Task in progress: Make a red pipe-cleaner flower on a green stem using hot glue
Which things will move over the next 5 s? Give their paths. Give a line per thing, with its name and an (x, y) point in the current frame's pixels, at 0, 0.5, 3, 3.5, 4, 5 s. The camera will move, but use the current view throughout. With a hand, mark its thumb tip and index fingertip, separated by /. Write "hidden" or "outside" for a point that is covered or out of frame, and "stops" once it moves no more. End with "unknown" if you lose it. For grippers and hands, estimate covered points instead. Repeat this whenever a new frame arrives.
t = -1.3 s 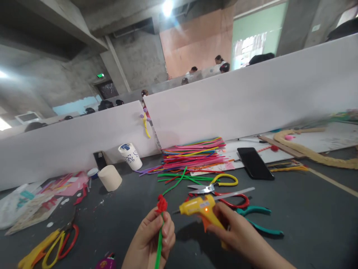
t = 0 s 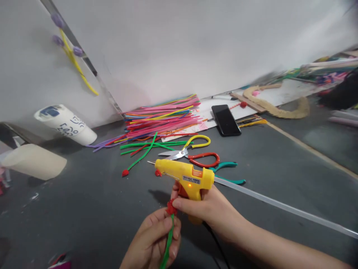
red pipe-cleaner flower on green stem: (171, 230) (139, 229) (140, 224) (115, 231) (124, 228) (142, 226)
yellow hot glue gun: (189, 179) (204, 227) (194, 229) (175, 198) (178, 205) (166, 211)
left hand: (171, 216)/(173, 235) (142, 210)/(140, 217) (140, 207)/(141, 211) (123, 216)/(114, 225) (131, 212)/(124, 219) (145, 205)/(139, 209)
right hand: (171, 202)/(174, 197) (179, 236)/(192, 246) (173, 227)/(197, 238) (176, 212)/(175, 213) (169, 187)/(172, 189) (145, 194)/(152, 192)

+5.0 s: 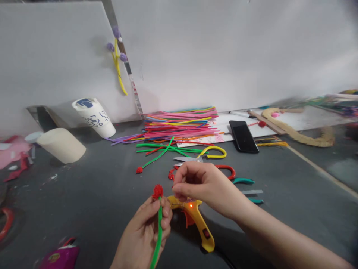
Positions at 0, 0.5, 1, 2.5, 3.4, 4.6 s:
red pipe-cleaner flower on green stem: (160, 223) (164, 227) (163, 228) (161, 226) (162, 226) (139, 228)
yellow hot glue gun: (192, 211) (192, 211) (192, 211) (192, 211) (192, 211) (189, 187)
left hand: (162, 204)/(160, 205) (165, 203)/(163, 206) (168, 203)/(164, 206) (169, 207)/(165, 208) (170, 207)/(166, 197) (146, 206)/(142, 215)
right hand: (172, 190)/(178, 190) (168, 191)/(166, 200) (166, 193)/(167, 200) (169, 200)/(170, 205) (169, 201)/(171, 208) (195, 196)/(199, 203)

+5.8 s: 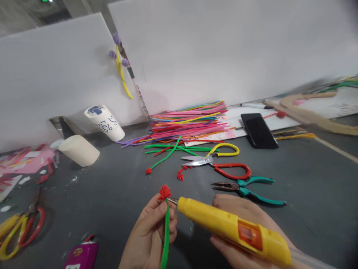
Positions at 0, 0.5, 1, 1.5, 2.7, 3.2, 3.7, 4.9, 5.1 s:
red pipe-cleaner flower on green stem: (167, 223) (168, 222) (167, 222) (168, 222) (166, 222) (154, 222) (148, 225) (163, 224) (162, 226)
yellow hot glue gun: hidden hidden hidden (228, 225) (227, 224) (201, 198) (198, 210) (196, 219) (196, 219)
left hand: (171, 202)/(167, 207) (172, 201)/(167, 209) (172, 201)/(168, 209) (171, 200)/(167, 209) (172, 200)/(167, 206) (158, 202)/(155, 205) (153, 199)/(149, 209) (166, 198)/(163, 211) (166, 200)/(164, 207)

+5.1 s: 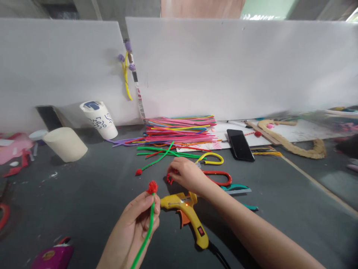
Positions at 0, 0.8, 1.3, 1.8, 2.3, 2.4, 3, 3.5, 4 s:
red pipe-cleaner flower on green stem: (152, 221) (149, 224) (147, 220) (152, 224) (161, 224) (162, 224) (160, 227) stops
left hand: (158, 196)/(154, 204) (153, 195)/(152, 201) (151, 193)/(151, 200) (155, 197)/(155, 199) (162, 198)/(160, 199) (163, 197)/(161, 200) (163, 199)/(162, 201) (163, 201)/(160, 204) (163, 200)/(161, 205)
right hand: (166, 178)/(165, 171) (171, 170)/(164, 170) (154, 181)/(152, 173) (167, 173)/(162, 174) (162, 197)/(162, 202) (162, 194)/(160, 199) (161, 192)/(162, 197) (161, 191)/(161, 198) (161, 193)/(164, 201)

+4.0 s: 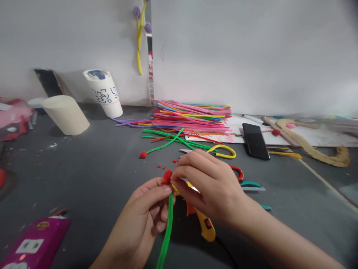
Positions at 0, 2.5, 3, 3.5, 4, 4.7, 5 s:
red pipe-cleaner flower on green stem: (170, 214) hidden hidden (178, 214) (176, 211) (181, 214) (170, 215)
yellow hot glue gun: (201, 217) (201, 217) (201, 217) (201, 217) (201, 217) (201, 217) (193, 194)
right hand: (175, 176)/(176, 186) (189, 199)/(182, 205) (189, 199)/(183, 205) (191, 204)/(186, 211) (192, 192)/(184, 183) (188, 170)/(193, 175) (193, 198)/(210, 212)

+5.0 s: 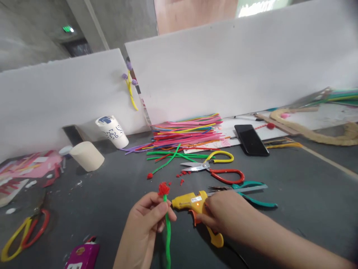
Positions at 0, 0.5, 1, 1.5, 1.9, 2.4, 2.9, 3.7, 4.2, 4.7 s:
red pipe-cleaner flower on green stem: (168, 221) (158, 235) (166, 235) (169, 230) (170, 229) (171, 229) (171, 229) (170, 229) (170, 229) (165, 228)
yellow hot glue gun: (196, 205) (205, 181) (229, 197) (227, 226) (228, 224) (228, 225) (228, 225) (227, 225) (220, 217) (215, 210)
left hand: (171, 199)/(166, 206) (166, 205)/(158, 212) (176, 211)/(165, 215) (173, 207)/(166, 216) (175, 208)/(169, 215) (174, 213)/(166, 210) (173, 212)/(165, 209) (173, 211)/(166, 208) (173, 211)/(166, 208) (167, 207)/(163, 210)
right hand: (197, 209)/(214, 219) (207, 189)/(213, 197) (216, 220)/(214, 220) (207, 233)/(217, 248) (207, 231)/(204, 235) (208, 232)/(210, 234) (207, 235)/(209, 235) (207, 235)/(209, 236) unknown

